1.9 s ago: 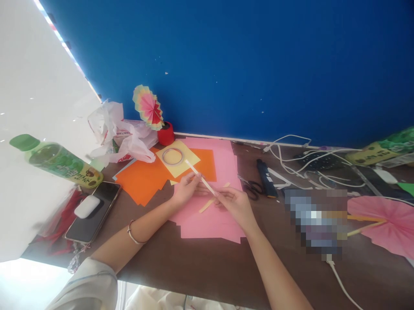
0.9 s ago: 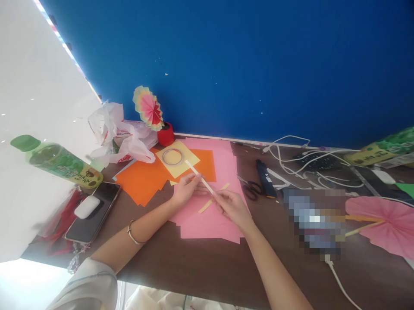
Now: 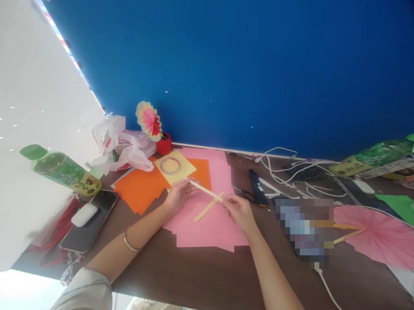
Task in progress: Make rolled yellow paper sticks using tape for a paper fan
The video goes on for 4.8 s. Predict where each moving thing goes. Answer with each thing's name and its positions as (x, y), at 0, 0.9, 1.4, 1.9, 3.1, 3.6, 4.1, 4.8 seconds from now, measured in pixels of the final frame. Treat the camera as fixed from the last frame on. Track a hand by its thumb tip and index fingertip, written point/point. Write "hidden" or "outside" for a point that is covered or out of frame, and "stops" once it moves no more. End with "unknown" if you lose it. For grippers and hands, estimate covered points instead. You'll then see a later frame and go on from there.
yellow paper strip with tape: (207, 191) (213, 189) (217, 191) (204, 194) (199, 200) (199, 200) (200, 198) (202, 198)
white tape backing strip: (207, 191) (213, 189) (217, 192) (209, 193) (215, 192) stops
left hand: (189, 177)/(195, 178) (193, 183)/(195, 186) (199, 187)/(201, 193) (205, 197)/(208, 202) (203, 203)/(204, 210) (202, 203)/(205, 207) (200, 199)/(204, 203) (203, 200)/(205, 204)
right hand: (221, 198)/(223, 206) (234, 192)/(234, 201) (241, 190)/(243, 189) (211, 202)/(206, 200) (211, 204)/(204, 201) (210, 204)/(204, 203) (216, 201)/(212, 202) (216, 200)/(214, 202)

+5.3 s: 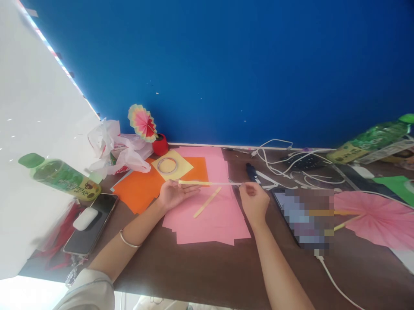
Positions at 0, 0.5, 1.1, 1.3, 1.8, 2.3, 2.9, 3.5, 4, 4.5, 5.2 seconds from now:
yellow paper strip with tape: (194, 183) (185, 186) (198, 193) (201, 195) (239, 200) (236, 202) (241, 206) (220, 213) (246, 228) (217, 204) (204, 186)
orange paper sheet: (139, 187) (139, 187) (139, 187) (139, 187) (139, 187) (139, 186) (191, 156) (200, 203) (208, 205) (204, 205) (201, 209)
white tape backing strip: (226, 183) (265, 177) stops
left hand: (179, 184)/(179, 188) (175, 183)/(176, 186) (195, 193)/(194, 197) (199, 195)/(198, 199) (188, 185)/(189, 183) (165, 179)/(158, 170) (171, 166)/(169, 153) (186, 195)/(187, 179) (204, 183)/(199, 181) (197, 178)/(199, 177) (197, 180)/(201, 183)
right hand: (243, 184)/(242, 186) (268, 184)/(273, 178) (206, 201)/(205, 199) (210, 200)/(207, 201) (236, 187)/(237, 194) (232, 188)/(235, 194) (241, 185)/(239, 193) (212, 197)/(212, 197) (236, 218)/(235, 217) (207, 188)/(207, 188) (200, 180)/(203, 186)

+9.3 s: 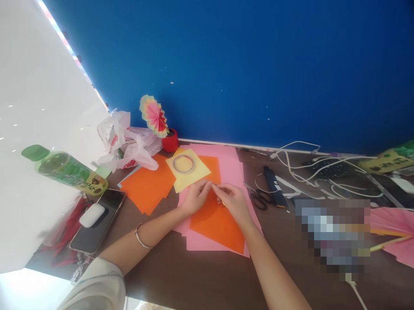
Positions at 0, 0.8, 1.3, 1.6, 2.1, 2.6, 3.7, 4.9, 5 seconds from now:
left hand: (211, 182)/(213, 192) (210, 182)/(216, 185) (213, 182)/(217, 187) (213, 183)/(213, 185) (211, 181)/(210, 183) (210, 180)/(209, 182) stops

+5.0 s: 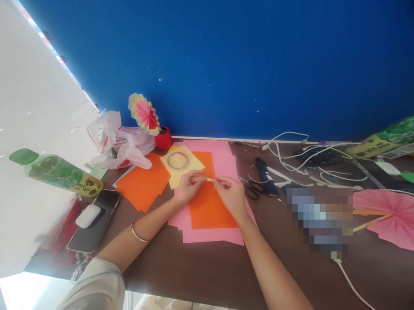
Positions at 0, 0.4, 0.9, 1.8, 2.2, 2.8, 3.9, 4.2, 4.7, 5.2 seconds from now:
left hand: (206, 178)/(205, 174) (199, 174)/(203, 170) (206, 194)/(205, 179) (205, 193)/(203, 178) (209, 194)/(203, 178) (209, 194)/(203, 178) (209, 195)/(203, 178) (195, 187)/(199, 173) (195, 178)/(192, 171) (198, 181)/(195, 175)
right hand: (213, 180)/(213, 180) (215, 179)/(215, 180) (216, 179)/(214, 181) (221, 174)/(227, 184) (221, 175)/(227, 183) (222, 175)/(226, 183) (229, 182)/(224, 178) (226, 180)/(225, 179) (224, 178)/(227, 176) (224, 177)/(227, 173)

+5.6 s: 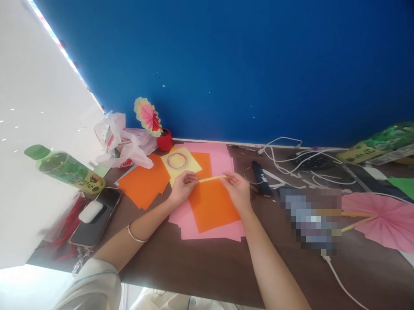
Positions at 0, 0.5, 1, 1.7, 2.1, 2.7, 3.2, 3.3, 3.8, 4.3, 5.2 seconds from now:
yellow paper strip with tape: (208, 179) (209, 179) (209, 180) (211, 180) (211, 177) (165, 158) (185, 158) (188, 159) (195, 177) (195, 177) hidden
orange paper sheet: (213, 203) (214, 203) (214, 204) (214, 204) (214, 200) (182, 159) (197, 167) (200, 167) (211, 170) stops
roll of double-sided tape: (177, 160) (177, 160) (177, 160) (177, 160) (177, 160) (177, 160) (177, 160) (177, 160) (177, 161) (194, 168) (210, 183)
left hand: (198, 181)/(195, 177) (198, 182)/(196, 178) (199, 182)/(196, 175) (195, 176)/(197, 173) (196, 178)/(194, 170) (168, 171)/(168, 157) (181, 175)/(185, 165) (183, 178)/(190, 172) (177, 174)/(181, 168) (188, 175)/(191, 173) (200, 189)/(205, 187)
right hand: (221, 178)/(223, 173) (221, 178)/(224, 174) (222, 177)/(230, 175) (229, 175)/(231, 171) (238, 174)/(238, 169) (218, 183)/(217, 179) (223, 180)/(220, 175) (238, 177)/(234, 173) (234, 180)/(230, 175) (217, 182)/(215, 173) (220, 180)/(217, 174)

